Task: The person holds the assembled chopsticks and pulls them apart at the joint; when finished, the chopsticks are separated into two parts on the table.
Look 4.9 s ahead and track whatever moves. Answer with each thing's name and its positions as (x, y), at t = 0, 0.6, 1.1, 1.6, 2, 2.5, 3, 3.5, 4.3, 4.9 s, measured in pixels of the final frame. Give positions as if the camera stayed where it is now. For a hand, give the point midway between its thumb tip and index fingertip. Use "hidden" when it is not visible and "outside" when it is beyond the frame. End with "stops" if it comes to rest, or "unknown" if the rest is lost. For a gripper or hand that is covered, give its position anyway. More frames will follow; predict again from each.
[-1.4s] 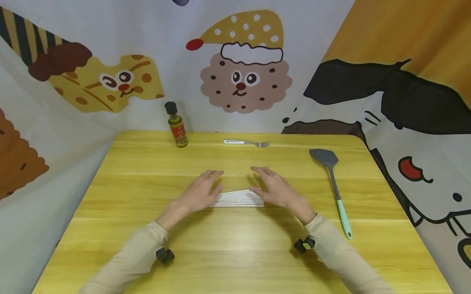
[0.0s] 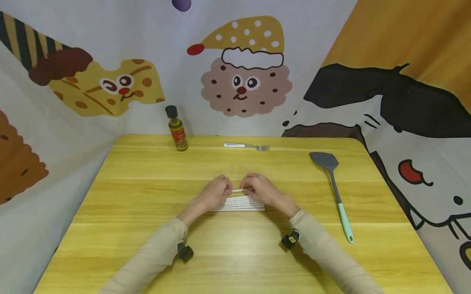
white chopstick half, thin tip piece: (233, 191) (231, 187) (186, 169) (204, 152) (211, 148) (214, 153) (215, 156) (214, 157) (210, 158) (210, 158)
white chopstick half, thick handle piece: (241, 190) (244, 186) (294, 169) (282, 156) (275, 153) (269, 157) (269, 158) (269, 158) (272, 158) (274, 158)
left hand: (232, 192) (231, 189) (185, 170) (201, 152) (209, 149) (213, 153) (214, 156) (212, 155) (215, 172) (223, 192)
right hand: (243, 191) (246, 187) (296, 169) (283, 155) (277, 152) (271, 156) (270, 158) (271, 155) (260, 167) (246, 194)

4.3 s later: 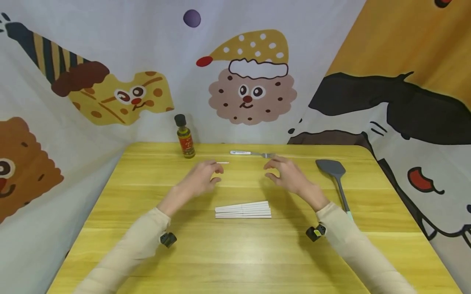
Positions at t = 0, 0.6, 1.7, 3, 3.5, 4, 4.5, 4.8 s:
white chopstick half, thin tip piece: (229, 207) (229, 207) (237, 199) (240, 192) (240, 193) (182, 179) (203, 182) (204, 184)
white chopstick half, thick handle piece: (255, 203) (255, 203) (247, 198) (248, 191) (248, 193) (298, 181) (286, 183) (285, 186)
left hand: (222, 177) (229, 198) (235, 201) (239, 193) (238, 194) (178, 181) (200, 183) (202, 186)
right hand: (266, 173) (252, 200) (250, 198) (251, 193) (251, 194) (301, 183) (287, 184) (286, 186)

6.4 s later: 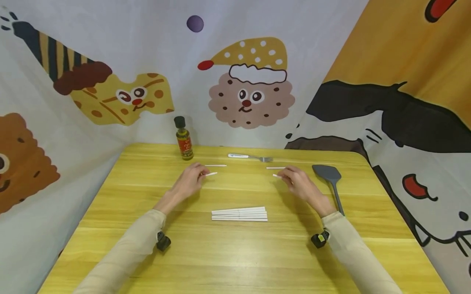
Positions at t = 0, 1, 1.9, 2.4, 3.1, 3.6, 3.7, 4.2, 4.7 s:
white chopstick half, thin tip piece: (209, 175) (213, 171) (218, 169) (220, 168) (220, 168) (214, 168) stops
left hand: (208, 176) (212, 171) (216, 169) (218, 168) (217, 171) (226, 187) (227, 190) (234, 203) (234, 209)
right hand: (281, 177) (274, 172) (275, 171) (275, 170) (271, 171) (260, 184) (257, 188) (247, 203) (247, 206)

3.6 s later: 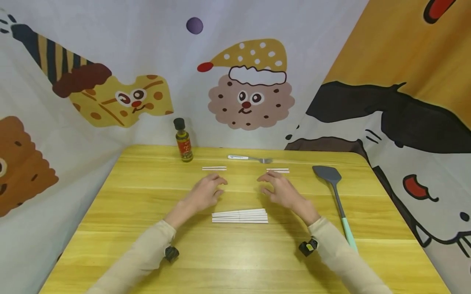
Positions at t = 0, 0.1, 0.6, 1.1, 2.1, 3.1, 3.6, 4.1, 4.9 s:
white chopstick half, thin tip piece: (226, 212) (226, 212) (226, 212) (226, 212) (226, 212) (236, 210) (235, 210) (235, 206) (236, 203)
white chopstick half, thick handle piece: (253, 210) (253, 210) (253, 210) (253, 210) (253, 210) (245, 208) (244, 207) (244, 204) (244, 202)
left hand: (226, 189) (228, 192) (234, 205) (235, 211) (234, 210) (236, 209) (236, 209) (237, 204) (239, 203)
right hand: (260, 186) (258, 189) (248, 205) (248, 208) (247, 208) (246, 208) (247, 206) stops

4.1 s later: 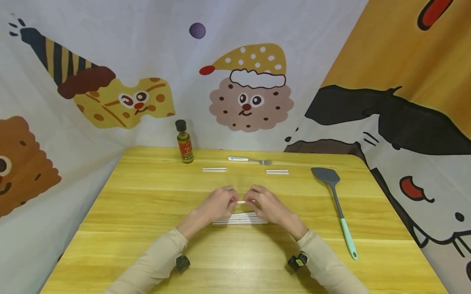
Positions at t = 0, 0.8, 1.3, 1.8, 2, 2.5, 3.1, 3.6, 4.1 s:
white chopstick half, thin tip piece: (238, 203) (238, 200) (237, 200) (175, 181) (196, 184) (198, 185) (195, 184) (194, 185) (199, 182)
white chopstick half, thick handle piece: (245, 202) (246, 201) (244, 201) (287, 191) (270, 190) (271, 190) (278, 191) (283, 193) (284, 190)
left hand: (238, 204) (239, 204) (237, 203) (180, 185) (196, 186) (197, 185) (192, 185) (191, 187) (196, 183)
right hand: (247, 203) (247, 203) (245, 202) (286, 194) (274, 192) (273, 190) (280, 192) (285, 193) (287, 190)

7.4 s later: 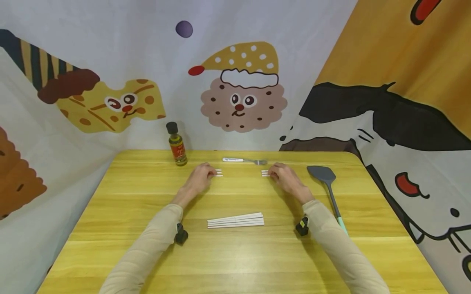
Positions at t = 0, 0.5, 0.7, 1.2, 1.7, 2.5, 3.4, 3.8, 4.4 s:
white two-piece chopstick: (235, 216) (235, 216) (235, 216) (235, 216) (235, 216) (235, 216) (235, 212) (236, 209) (236, 205)
left hand: (215, 176) (214, 176) (214, 176) (208, 178) (214, 198) (226, 217) (229, 216) (231, 212) (232, 207)
right hand: (271, 175) (271, 175) (270, 176) (262, 186) (252, 208) (244, 216) (243, 213) (245, 209) (243, 208)

